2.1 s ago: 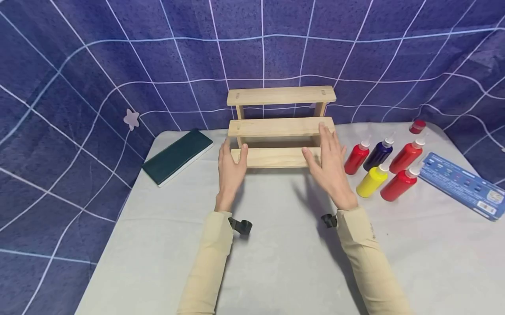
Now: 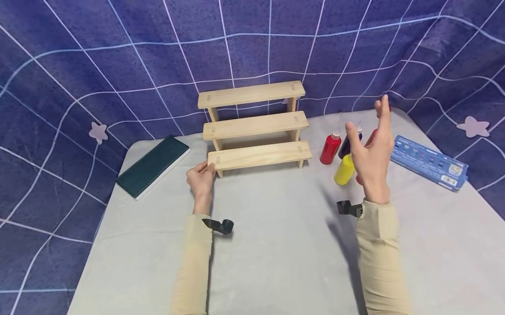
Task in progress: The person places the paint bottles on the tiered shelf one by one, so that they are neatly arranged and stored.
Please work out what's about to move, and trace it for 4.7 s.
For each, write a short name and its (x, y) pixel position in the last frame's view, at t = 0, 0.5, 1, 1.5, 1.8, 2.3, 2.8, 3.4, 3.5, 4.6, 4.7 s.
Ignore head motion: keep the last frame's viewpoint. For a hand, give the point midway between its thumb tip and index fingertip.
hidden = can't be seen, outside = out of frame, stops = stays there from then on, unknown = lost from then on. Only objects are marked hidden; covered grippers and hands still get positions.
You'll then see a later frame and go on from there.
large red paint bottle: (369, 171) (369, 171) (369, 171) (372, 168) (372, 168) (377, 165) (389, 151) (388, 126) (383, 123) (312, 127) (308, 126)
right hand: (361, 109) (390, 120) (385, 138) (366, 156) (362, 165) (368, 161) (378, 147) (377, 122) (372, 119) (302, 121) (298, 121)

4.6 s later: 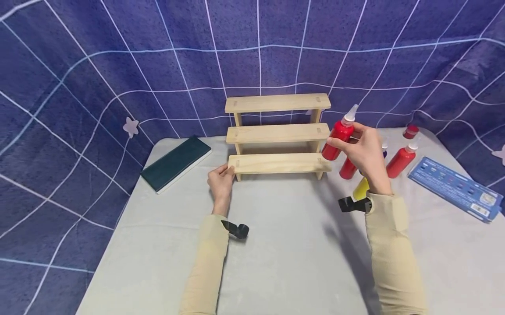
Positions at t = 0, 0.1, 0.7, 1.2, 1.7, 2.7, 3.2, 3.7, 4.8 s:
large red paint bottle: (339, 138) (335, 138) (319, 124) (310, 118) stops
right hand: (328, 132) (324, 132) (308, 121) (300, 114) (298, 114) (332, 100) (378, 99) (420, 108) (402, 149)

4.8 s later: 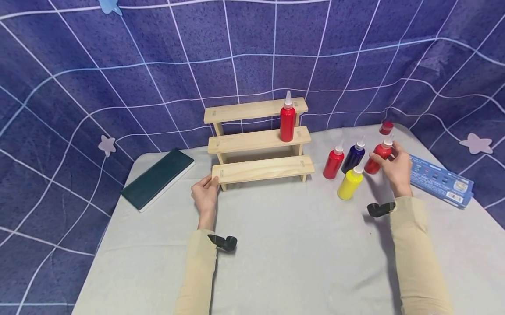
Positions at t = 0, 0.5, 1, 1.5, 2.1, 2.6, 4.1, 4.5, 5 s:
large orange-red paint bottle: (379, 157) (379, 157) (388, 151) (393, 139) (385, 130) (360, 136) (290, 143) (274, 139) (262, 128)
right hand: (378, 147) (369, 154) (378, 149) (381, 137) (374, 126) (347, 133) (277, 143) (263, 139) (252, 127)

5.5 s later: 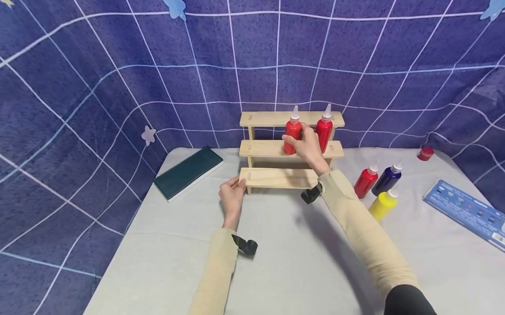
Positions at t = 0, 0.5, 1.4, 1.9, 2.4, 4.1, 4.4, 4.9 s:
dark blue paint bottle: (387, 179) (387, 179) (387, 179) (387, 179) (387, 179) (416, 161) (418, 153) (398, 154)
right hand: (282, 132) (282, 132) (332, 116) (401, 121) (413, 149) (402, 157) (401, 150) (380, 150)

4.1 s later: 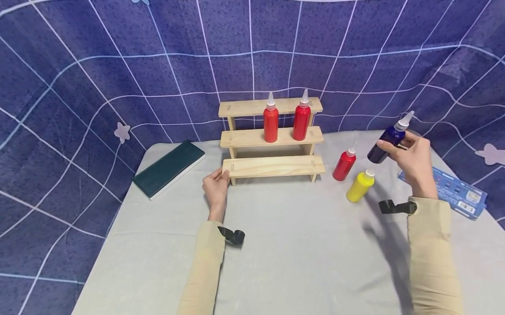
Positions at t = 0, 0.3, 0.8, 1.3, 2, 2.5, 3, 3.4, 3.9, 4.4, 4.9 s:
dark blue paint bottle: (387, 143) (388, 135) (369, 137) (338, 145) (311, 151) (305, 152) stops
right hand: (376, 140) (374, 133) (355, 134) (327, 142) (300, 148) (294, 149) (294, 149) (301, 144) (333, 132) (364, 136) (369, 155)

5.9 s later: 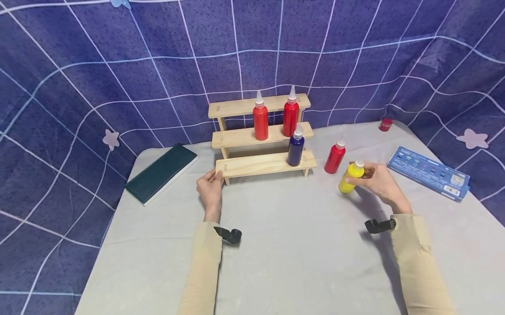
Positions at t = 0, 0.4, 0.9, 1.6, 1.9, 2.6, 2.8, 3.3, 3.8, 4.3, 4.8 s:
yellow paint bottle: (351, 178) (351, 176) (344, 168) (302, 161) (285, 159) (269, 153) stops
right hand: (343, 174) (343, 174) (336, 167) (293, 163) (276, 160) (260, 152) (259, 152) (260, 151) (260, 143) (269, 132) (308, 122)

